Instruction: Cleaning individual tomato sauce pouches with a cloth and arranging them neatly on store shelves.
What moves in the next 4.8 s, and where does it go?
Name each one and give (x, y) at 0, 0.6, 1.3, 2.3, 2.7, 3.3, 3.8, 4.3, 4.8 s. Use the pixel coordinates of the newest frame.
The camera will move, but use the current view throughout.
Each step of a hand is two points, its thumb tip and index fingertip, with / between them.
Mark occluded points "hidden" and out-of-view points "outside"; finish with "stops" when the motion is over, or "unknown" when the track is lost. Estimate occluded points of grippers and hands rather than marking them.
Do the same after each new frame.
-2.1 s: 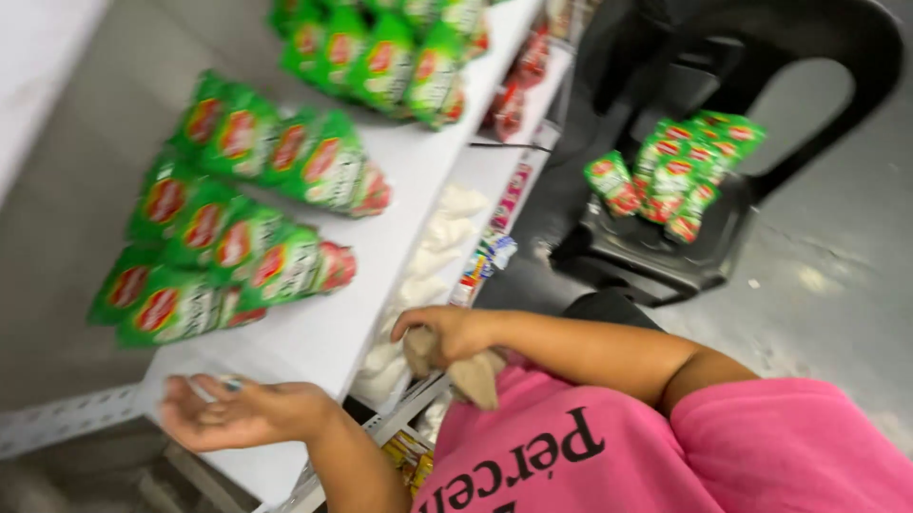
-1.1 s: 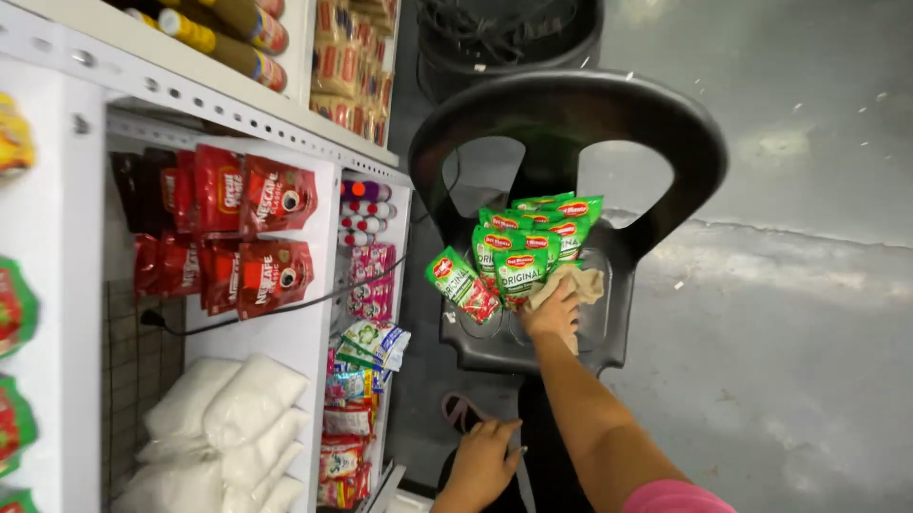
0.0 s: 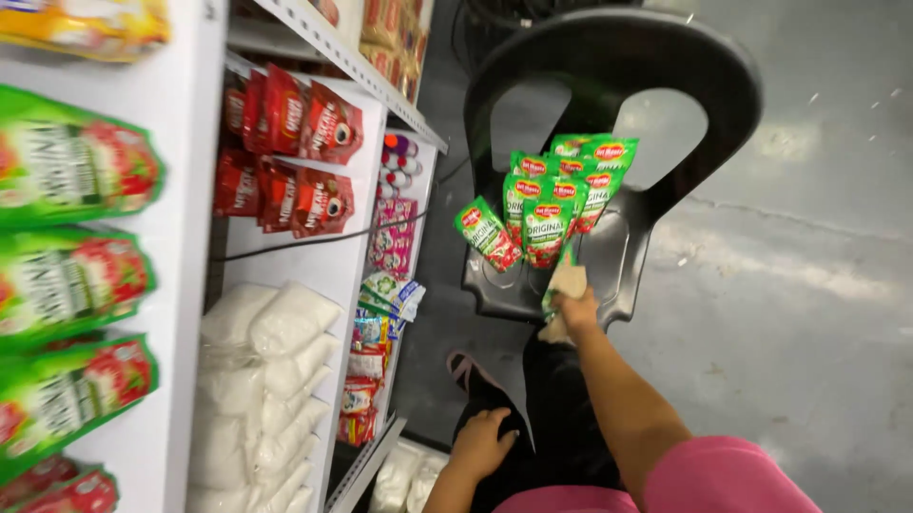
beige cloth: (565, 299) outside outside outside outside outside outside outside outside
green tomato sauce pouch: (562, 268) outside outside outside outside outside outside outside outside
left hand: (509, 436)/(505, 411) (381, 482)/(397, 435) outside outside outside outside outside outside outside
right hand: (555, 301)/(573, 289) outside outside outside outside outside outside outside outside

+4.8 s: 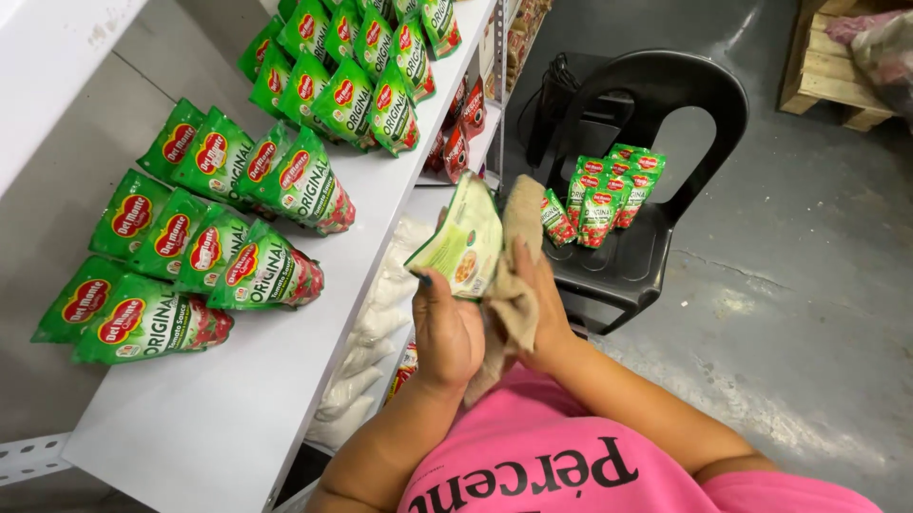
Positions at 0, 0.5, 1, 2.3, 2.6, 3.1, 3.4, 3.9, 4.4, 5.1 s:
beige cloth: (514, 285) (559, 341) (565, 324) (383, 394) (365, 386) (448, 346) (530, 274) (574, 264) (598, 252) (629, 150)
green tomato sauce pouch: (464, 242) (513, 314) (488, 265) (223, 333) (219, 323) (178, 340) stops
green tomato sauce pouch: (556, 217) (556, 217) (556, 217) (556, 217) (556, 217) (556, 217) (556, 217) (556, 217) (526, 205) (615, 124)
left hand: (427, 271)/(449, 231) (486, 335)/(442, 216) (468, 263)/(487, 244) (152, 361)/(171, 355) (157, 351)/(171, 351) (167, 384)/(99, 432) (477, 230)/(463, 213) (509, 232)/(496, 236) (497, 206)/(490, 209) (619, 141)/(608, 139)
right hand: (484, 309)/(503, 250) (529, 302)/(537, 268) (549, 266)/(551, 246) (302, 391)/(274, 342) (287, 383)/(267, 334) (412, 327)/(381, 324) (548, 244)/(527, 228) (592, 243)/(577, 239) (610, 231)/(597, 237) (611, 186)/(620, 146)

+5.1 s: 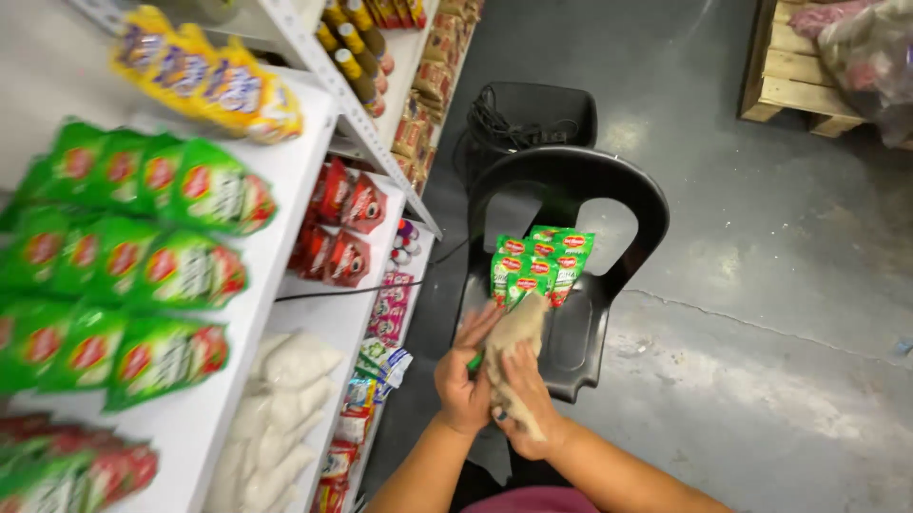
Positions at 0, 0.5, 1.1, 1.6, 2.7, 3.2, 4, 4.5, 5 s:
beige cloth: (516, 349) outside outside outside outside outside outside outside outside
green tomato sauce pouch: (478, 362) outside outside outside outside outside outside outside outside
left hand: (495, 357)/(481, 361) outside outside outside outside outside outside outside outside
right hand: (498, 404)/(504, 349) outside outside outside outside outside outside outside outside

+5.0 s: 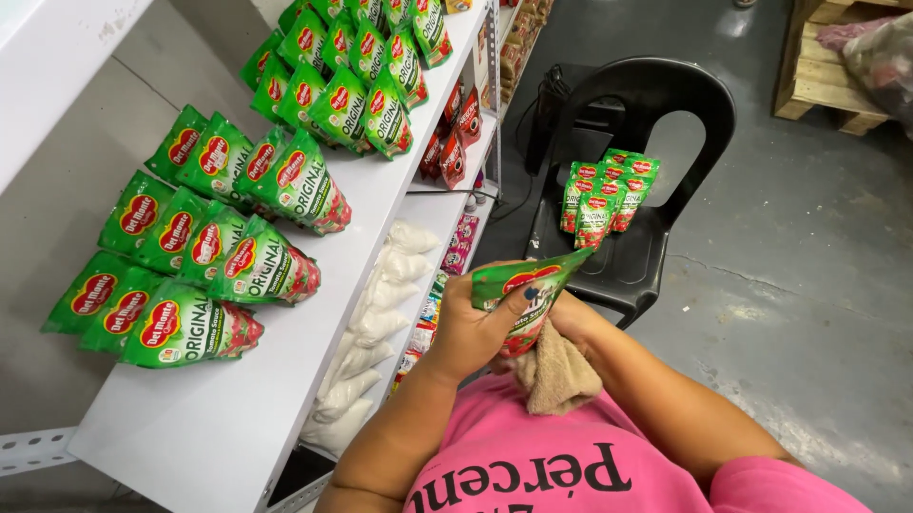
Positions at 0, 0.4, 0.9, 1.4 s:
beige cloth: (556, 370) (541, 333) (540, 329) (473, 361)
green tomato sauce pouch: (525, 296) (473, 268) (465, 272) (392, 320)
left hand: (532, 294)/(532, 276) (472, 266)/(475, 249) (452, 270)/(453, 256) (389, 322)/(384, 323)
right hand: (524, 263)/(514, 257) (528, 286)/(523, 273) (521, 299)/(523, 273) (455, 343)/(427, 292)

